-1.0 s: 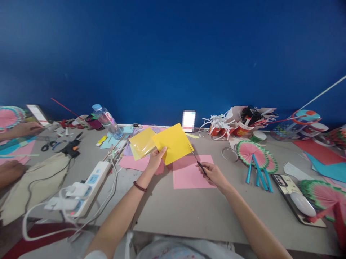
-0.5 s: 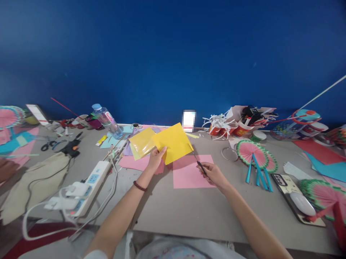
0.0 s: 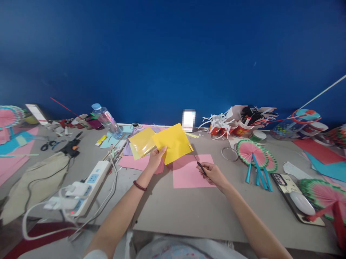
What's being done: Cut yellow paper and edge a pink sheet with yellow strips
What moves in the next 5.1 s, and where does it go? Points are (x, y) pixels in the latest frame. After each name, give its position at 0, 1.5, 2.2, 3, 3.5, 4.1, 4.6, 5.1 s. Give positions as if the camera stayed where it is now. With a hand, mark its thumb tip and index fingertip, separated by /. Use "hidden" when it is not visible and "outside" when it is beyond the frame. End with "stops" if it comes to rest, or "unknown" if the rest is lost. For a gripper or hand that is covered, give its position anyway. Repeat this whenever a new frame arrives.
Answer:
yellow paper sheet: (172, 144) (173, 147) (173, 147) (175, 149) stops
left hand: (167, 147)/(168, 146) (171, 151)/(169, 147) (170, 150)/(167, 144) (173, 153)/(170, 146) stops

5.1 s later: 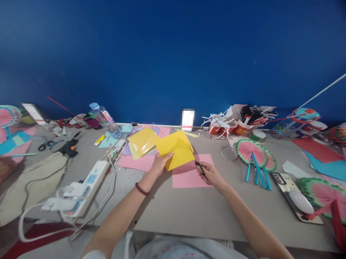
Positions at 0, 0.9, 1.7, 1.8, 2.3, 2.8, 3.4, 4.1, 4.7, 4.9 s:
yellow paper sheet: (176, 150) (176, 150) (176, 150) (176, 150) (177, 151) (180, 155) stops
left hand: (173, 153)/(171, 147) (173, 154)/(171, 146) (173, 153)/(171, 146) (174, 153)/(172, 147) (175, 154)/(173, 149) (178, 158)/(176, 151) (178, 158)/(177, 152) (178, 158)/(178, 151) (180, 160)/(179, 154) (180, 160)/(179, 154)

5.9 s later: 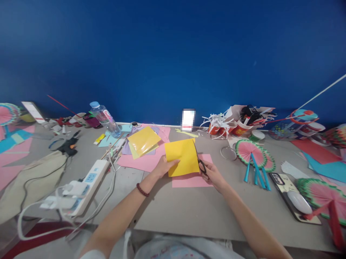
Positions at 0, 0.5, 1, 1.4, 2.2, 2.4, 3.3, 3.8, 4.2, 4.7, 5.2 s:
yellow paper sheet: (182, 158) (178, 155) (183, 160) (180, 158) (184, 159) (188, 164) (190, 168) (190, 168) (206, 159) (199, 170) (196, 164)
black-handled scissors: (201, 163) (200, 161) (201, 162) (203, 160) (205, 160) (206, 159) (207, 160) (208, 160) (227, 155) (217, 158) (216, 158)
thin yellow paper strip: hidden (187, 138) (171, 124) (171, 124) (171, 124) (171, 124) hidden hidden (194, 139) (190, 135) (187, 133)
pink paper sheet: (192, 177) (192, 177) (192, 177) (192, 177) (192, 177) (192, 177) (192, 177) (192, 177) (192, 177) (192, 177) (182, 174)
left hand: (181, 160)/(180, 154) (182, 162)/(181, 158) (182, 162)/(181, 157) (180, 160)/(179, 156) (180, 162)/(179, 159) (183, 164)/(183, 155) (117, 140)/(117, 141) (155, 133)/(156, 134) (184, 140)/(184, 143) (178, 134)/(181, 137) (177, 134)/(187, 143)
right hand: (199, 163)/(199, 168) (199, 163)/(199, 167) (200, 162)/(200, 166) (199, 162)/(200, 165) (197, 164)/(199, 161) (196, 164)/(202, 161) (198, 164)/(203, 161) (198, 165)/(203, 160) (217, 159)/(219, 154) (209, 164)/(210, 157) (207, 163)/(210, 157)

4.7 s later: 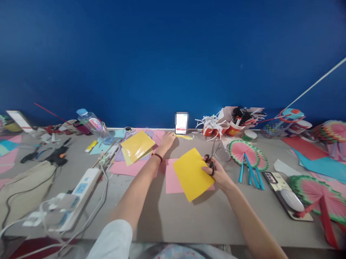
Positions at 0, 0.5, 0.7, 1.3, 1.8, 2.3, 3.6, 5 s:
yellow paper sheet: (194, 174) (190, 168) (190, 168) (185, 169) (183, 169) (170, 155) (168, 153) (168, 153)
black-handled scissors: (211, 161) (210, 161) (208, 161) (202, 163) (200, 164) (195, 166) (193, 172) (193, 171)
pink paper sheet: (174, 180) (174, 180) (185, 192) (178, 180) stops
left hand: (173, 137)/(175, 140) (171, 138)/(181, 146) (170, 150)/(181, 159) (179, 168)/(178, 163) (178, 170)/(179, 168) (165, 158)/(167, 156) (162, 156)/(163, 152) (163, 157)/(165, 153)
right hand: (203, 168)/(204, 160) (201, 166)/(204, 159) (199, 165)/(203, 160) (193, 167)/(199, 162) (191, 167)/(197, 163) (190, 169)/(193, 170) (189, 175)/(194, 179) (190, 173)/(194, 178)

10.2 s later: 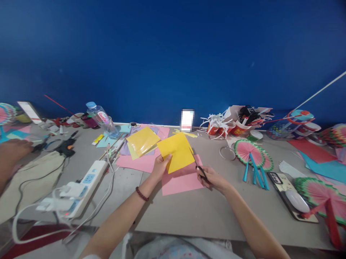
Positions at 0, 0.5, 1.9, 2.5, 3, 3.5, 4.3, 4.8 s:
left hand: (172, 155)/(173, 152) (173, 156)/(175, 153) (175, 157)/(176, 154) (175, 158)/(176, 154) (175, 157)/(176, 154) (174, 157)/(176, 155) (175, 158)/(176, 155) (176, 159)/(178, 157)

